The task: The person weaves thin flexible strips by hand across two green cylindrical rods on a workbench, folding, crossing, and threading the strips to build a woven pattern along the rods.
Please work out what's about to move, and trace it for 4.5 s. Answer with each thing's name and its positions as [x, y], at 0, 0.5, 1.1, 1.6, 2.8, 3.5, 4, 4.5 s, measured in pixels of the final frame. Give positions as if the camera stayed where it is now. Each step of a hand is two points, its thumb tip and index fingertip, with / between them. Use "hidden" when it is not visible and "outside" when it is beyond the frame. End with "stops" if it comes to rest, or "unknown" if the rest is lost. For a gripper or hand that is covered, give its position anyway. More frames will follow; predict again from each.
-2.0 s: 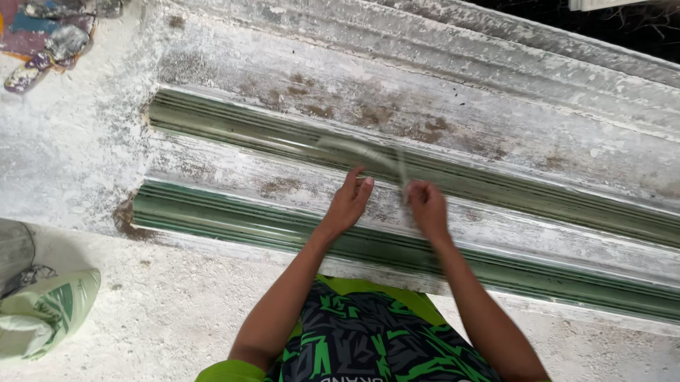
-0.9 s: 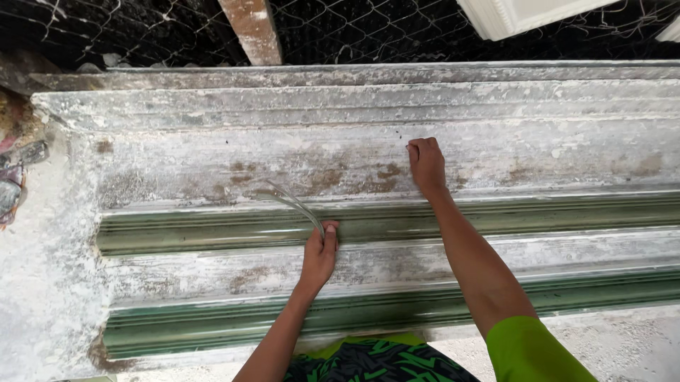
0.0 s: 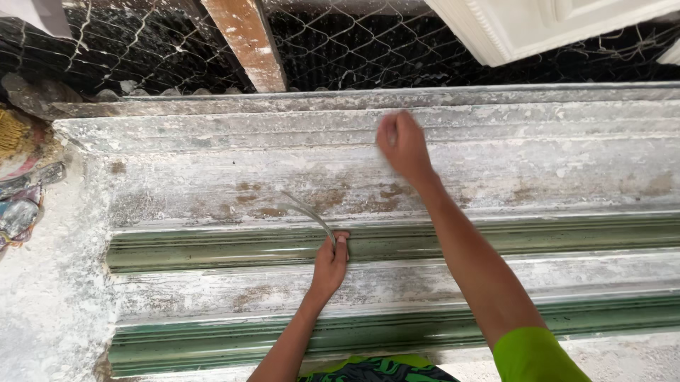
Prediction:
wide pale green plastic strip: [319, 220] [313, 227] [307, 218] [311, 230] [272, 241] [230, 317] [241, 317] [279, 308]
thin curved green plastic strip: hidden hidden hidden hidden [244, 316] [297, 210] stops
left hand: [344, 236]/[351, 236] [338, 238]/[346, 238] [334, 237]/[341, 237] [324, 248]/[326, 247] [242, 369]/[251, 350] [242, 344]/[247, 336] [224, 345]/[223, 322] [275, 331]/[276, 324]
right hand: [373, 120]/[382, 124] [399, 141]/[402, 143] [377, 121]/[381, 126] [334, 179]/[338, 177] [238, 218]/[243, 213] [235, 314]/[226, 305] [251, 311]/[247, 303] [287, 304]/[284, 296]

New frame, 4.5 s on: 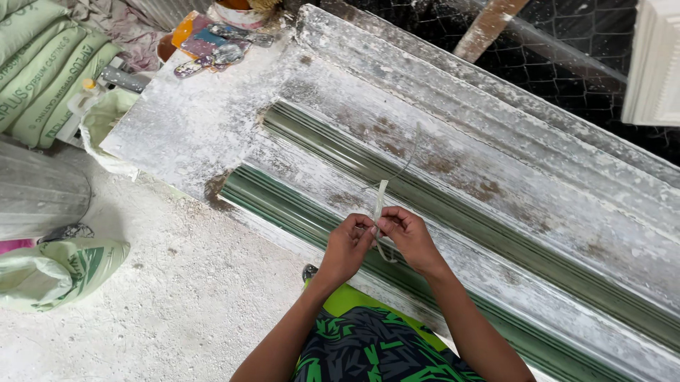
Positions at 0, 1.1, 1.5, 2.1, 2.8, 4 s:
wide pale green plastic strip: [378, 219] [456, 262] [446, 257] [441, 254] [432, 252] [429, 253]
left hand: [374, 229]/[374, 227] [453, 262]/[447, 256] [447, 249]/[446, 241] [445, 261]/[448, 235] [434, 265]/[432, 250] [428, 258]/[426, 245]
right hand: [383, 221]/[379, 217] [457, 257]/[450, 254] [456, 250]/[451, 253] [446, 256]/[443, 258] [434, 258]/[431, 258] [430, 254]/[431, 254]

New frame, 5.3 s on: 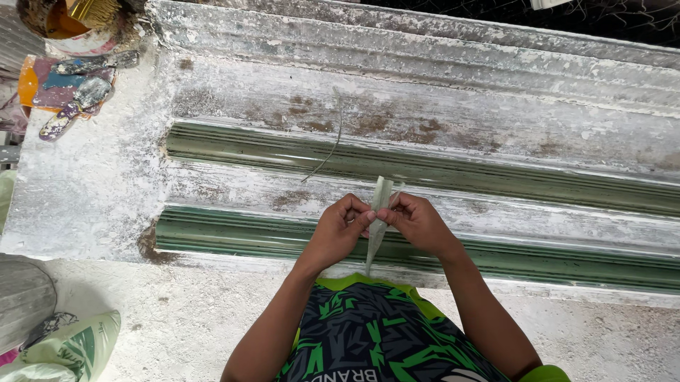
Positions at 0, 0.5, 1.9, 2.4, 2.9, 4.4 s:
wide pale green plastic strip: [378, 220] [379, 212] [449, 207] [418, 212] [392, 217] [342, 249]
narrow pale green plastic strip: hidden hidden [357, 162] [353, 174] [314, 192] [314, 192]
left hand: [374, 214]/[370, 216] [370, 208]/[373, 204] [353, 184]/[352, 179] [345, 219]/[359, 209] [387, 212]/[388, 202] [340, 265]/[334, 259]
right hand: [382, 212]/[380, 214] [379, 209]/[376, 208] [455, 209]/[446, 203] [422, 209]/[413, 201] [396, 214]/[393, 211] [344, 242]/[342, 242]

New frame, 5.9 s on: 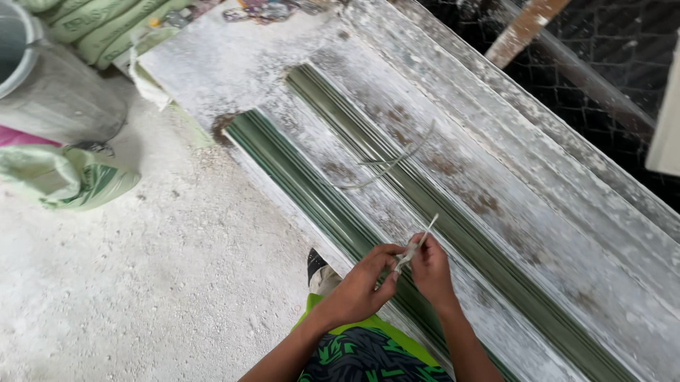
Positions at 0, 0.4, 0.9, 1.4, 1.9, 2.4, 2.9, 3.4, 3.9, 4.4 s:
wide pale green plastic strip: [411, 251] [507, 264] [547, 268] [430, 249] [405, 242] [403, 250] [405, 250] [405, 247] [403, 243] [440, 248]
thin pale green plastic strip: hidden [362, 225] [371, 212] [386, 191] stops
left hand: [397, 276]/[396, 269] [361, 232]/[365, 231] [398, 165]/[395, 160] [416, 234]/[418, 226] [403, 254]/[401, 241] [402, 252]/[403, 239] [402, 252]/[399, 249] [403, 252]/[396, 242] [402, 251]/[395, 245] [370, 236]/[378, 239]
right hand: [412, 248]/[411, 248] [537, 262]/[534, 264] [572, 259]/[569, 261] [434, 248]/[429, 244] [408, 250]/[405, 245] [407, 252]/[406, 247] [406, 255]/[404, 250] [405, 253]/[407, 247] [403, 256]/[404, 252] [464, 238]/[459, 239]

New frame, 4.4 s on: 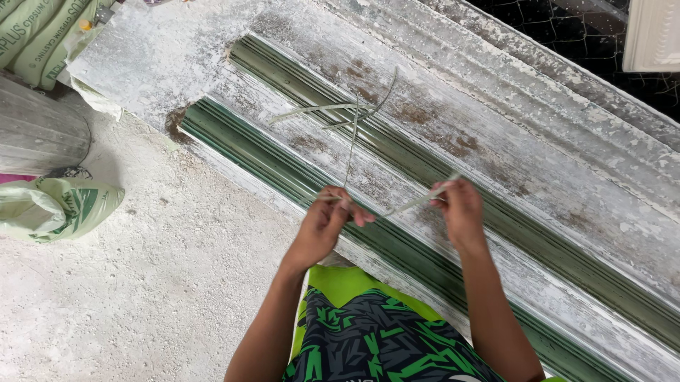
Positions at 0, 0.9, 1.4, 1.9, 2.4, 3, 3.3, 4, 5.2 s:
wide pale green plastic strip: [425, 197] [472, 211] [412, 220] [398, 227] [395, 225] [399, 207] [402, 204] [396, 225] [436, 210]
thin pale green plastic strip: [334, 198] [357, 130] [358, 152] stops
left hand: [344, 201]/[353, 203] [373, 159]/[370, 137] [394, 238]/[402, 231] [379, 216]/[390, 223] [380, 216]/[392, 222] [392, 215]/[400, 225] [394, 216]/[400, 230] [377, 238]/[399, 220] [402, 223]/[402, 222]
right hand: [447, 183]/[442, 184] [492, 193]/[497, 197] [425, 196]/[422, 199] [414, 198]/[400, 207] [407, 207]/[391, 210] [406, 212]/[387, 209] [403, 211]/[384, 208] [391, 233]/[387, 234] [411, 217]/[397, 213]

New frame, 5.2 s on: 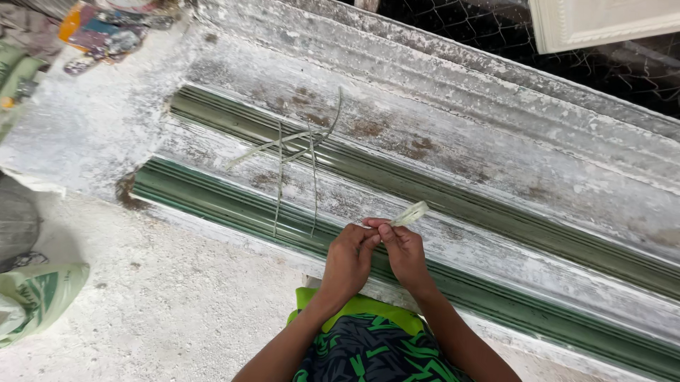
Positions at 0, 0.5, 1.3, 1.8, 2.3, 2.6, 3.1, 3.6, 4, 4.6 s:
wide pale green plastic strip: [405, 216] [388, 194] [382, 229] [360, 249] [357, 221] [384, 230] [393, 218] [385, 219] [384, 217] [378, 227]
left hand: [375, 238]/[375, 236] [363, 222]/[366, 217] [373, 257]/[375, 256] [357, 259]/[365, 257] [356, 204]/[359, 214] [383, 216]/[383, 221] [394, 224]/[396, 216] [377, 220]/[382, 222] [376, 210]/[378, 221] [377, 220]/[380, 225]
right hand: [383, 228]/[369, 227] [375, 209]/[367, 207] [380, 255]/[373, 251] [364, 258]/[362, 261] [364, 214]/[370, 209] [388, 228]/[395, 221] [400, 222]/[406, 219] [391, 220]/[390, 212] [378, 225]/[383, 208] [385, 227]/[384, 221]

